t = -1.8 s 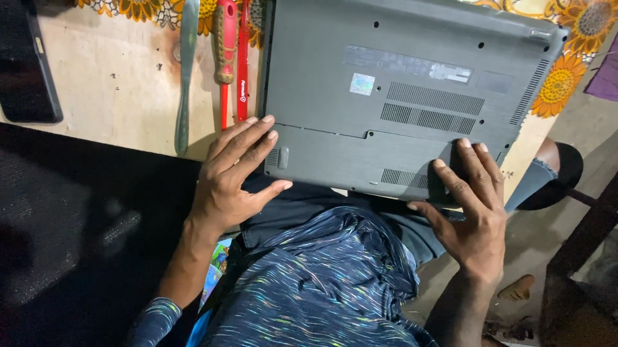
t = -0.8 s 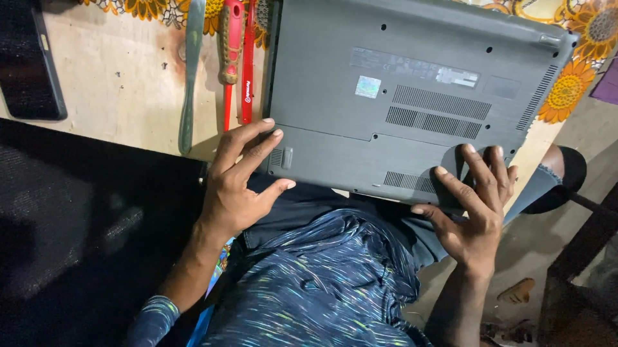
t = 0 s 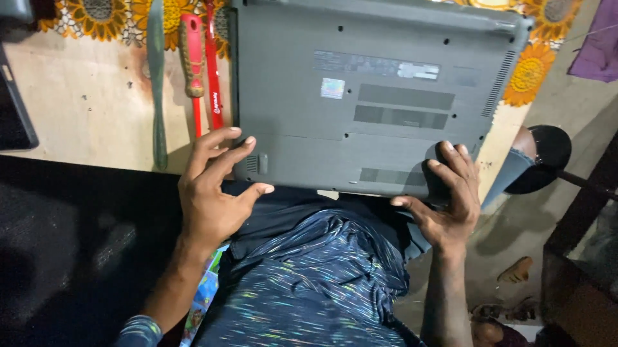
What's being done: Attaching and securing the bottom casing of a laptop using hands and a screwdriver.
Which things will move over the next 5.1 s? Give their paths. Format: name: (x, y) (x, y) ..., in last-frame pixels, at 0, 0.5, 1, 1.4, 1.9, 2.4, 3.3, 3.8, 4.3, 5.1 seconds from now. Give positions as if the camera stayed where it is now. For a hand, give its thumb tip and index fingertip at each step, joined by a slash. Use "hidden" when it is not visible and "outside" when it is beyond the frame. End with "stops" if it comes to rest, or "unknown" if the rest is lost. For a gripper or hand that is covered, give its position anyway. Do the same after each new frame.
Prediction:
gray laptop: (367, 98) (374, 111) (374, 136) (373, 132) (369, 110) (371, 106) (360, 136) (387, 156) (412, 194) (443, 202)
left hand: (274, 183)/(254, 143) (280, 188)/(263, 149) (285, 185)/(259, 152) (288, 190)/(261, 152) (289, 182)/(262, 146) (296, 184)/(267, 145) (251, 199)/(247, 181) (159, 185)/(184, 163) (160, 174)/(160, 158) (205, 293)/(133, 188)
right hand: (395, 199)/(433, 163) (438, 202)/(459, 175) (436, 205)/(455, 181) (420, 206)/(447, 172) (424, 196)/(455, 163) (439, 199)/(473, 162) (440, 227)/(466, 216) (508, 292)/(550, 249) (554, 336)/(583, 287) outside/(597, 284)

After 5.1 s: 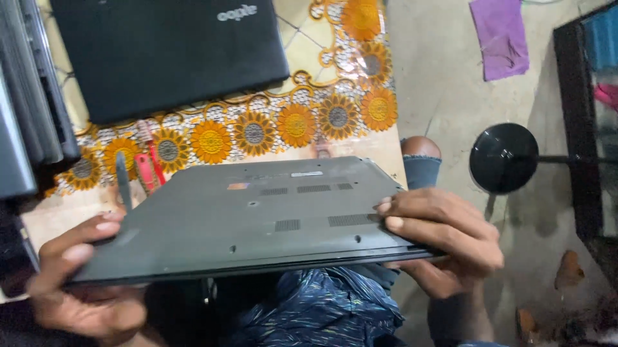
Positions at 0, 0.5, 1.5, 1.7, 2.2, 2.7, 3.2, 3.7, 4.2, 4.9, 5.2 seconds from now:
gray laptop: (266, 204) (229, 212) (253, 198) (256, 198) (271, 218) (286, 234) (286, 222) (289, 219) stops
left hand: (132, 320)/(74, 258) (179, 257)/(186, 244) (358, 243)/(341, 200) (363, 247)/(333, 207) (286, 274)/(300, 235) (306, 280)/(318, 255) (302, 264)/(321, 243) (303, 283)/(324, 236) (318, 287)/(302, 206) (318, 278)/(312, 214) (307, 285)/(304, 250)
right hand: (388, 263)/(388, 222) (358, 243)/(367, 227) (389, 249)/(386, 203) (386, 253)/(385, 208) (423, 291)/(389, 243) (389, 284)/(405, 247) (367, 269)/(392, 225) (367, 272)/(401, 221) (366, 282)/(405, 235) (360, 269)/(401, 226) (361, 266)/(399, 225)

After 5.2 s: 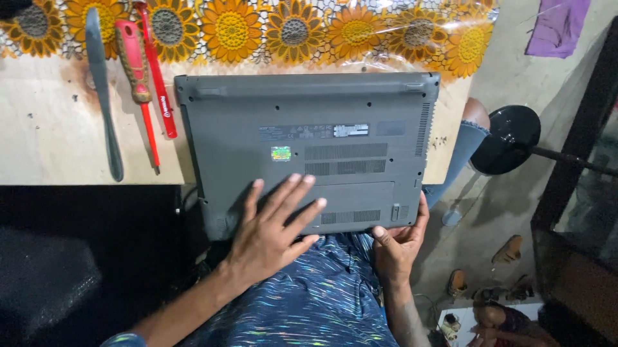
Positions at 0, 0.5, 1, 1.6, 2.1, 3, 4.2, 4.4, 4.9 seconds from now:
gray laptop: (311, 157) (317, 155) (324, 155) (320, 152) (318, 151) (318, 150) (312, 144) stops
left hand: (316, 235)/(325, 200) (266, 242)/(205, 193) (262, 242)/(206, 192) (243, 234)/(234, 215) (274, 232)/(267, 214) (271, 234)/(258, 207) (233, 238)/(190, 210) (244, 232)/(184, 193) (256, 230)/(189, 192)
right hand: (374, 226)/(426, 193) (349, 237)/(414, 198) (350, 232)/(404, 197) (397, 226)/(391, 223) (352, 218)/(340, 228) (334, 232)/(343, 215) (382, 235)/(438, 206) (374, 230)/(406, 201) (374, 225)/(409, 201)

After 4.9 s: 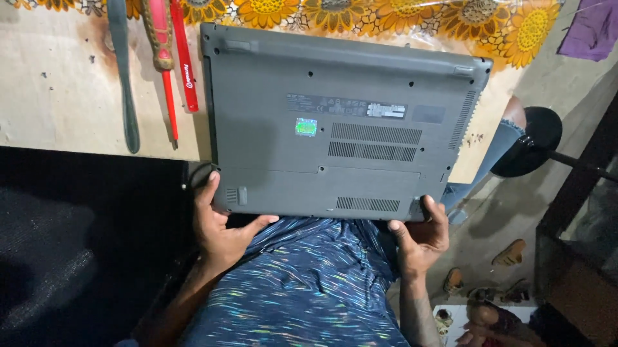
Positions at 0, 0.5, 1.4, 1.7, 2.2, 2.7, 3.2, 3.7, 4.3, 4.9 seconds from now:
gray laptop: (336, 133) (341, 134) (340, 170) (363, 104) (355, 89) (358, 84) (360, 82) (363, 74) stops
red screwdriver with tan grip: (163, 56) (163, 56) (163, 56) (163, 56) (163, 56) (163, 56) (163, 56) (163, 56) (163, 56) (171, 38)
left hand: (273, 216)/(207, 171) (272, 217)/(219, 178) (249, 251)/(200, 181) (263, 206)/(210, 125) (266, 189)/(209, 115) (266, 184)/(215, 131) (244, 176)/(210, 140) outside/(4, 90) (89, 59)/(73, 47) (167, 59)/(158, 37)
right hand: (393, 221)/(433, 198) (389, 222)/(430, 201) (428, 258)/(436, 231) (471, 207)/(475, 163) (453, 174)/(468, 135) (408, 193)/(480, 139) (409, 190)/(471, 140) (423, 184)/(472, 139) (426, 182)/(474, 140) (428, 193)/(476, 142)

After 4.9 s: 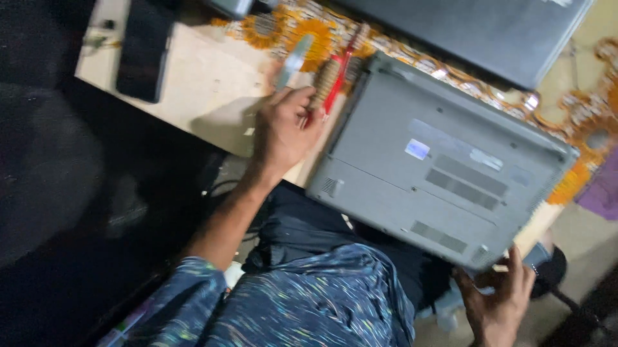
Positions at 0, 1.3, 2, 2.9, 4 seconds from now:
red screwdriver with tan grip: (321, 93) (444, 284) (438, 282) (460, 285) (431, 308)
tiny black screw: (212, 80) (212, 80) hidden (368, 228) (358, 254)
left hand: (316, 106)/(318, 91) (206, 107)/(210, 100) (211, 80)/(214, 80) (363, 224)/(369, 220) (355, 253)/(363, 250)
right hand: (459, 275)/(512, 244) (468, 294)/(502, 269) (456, 289)/(495, 269) (474, 304)/(544, 308) (440, 332)/(478, 321)

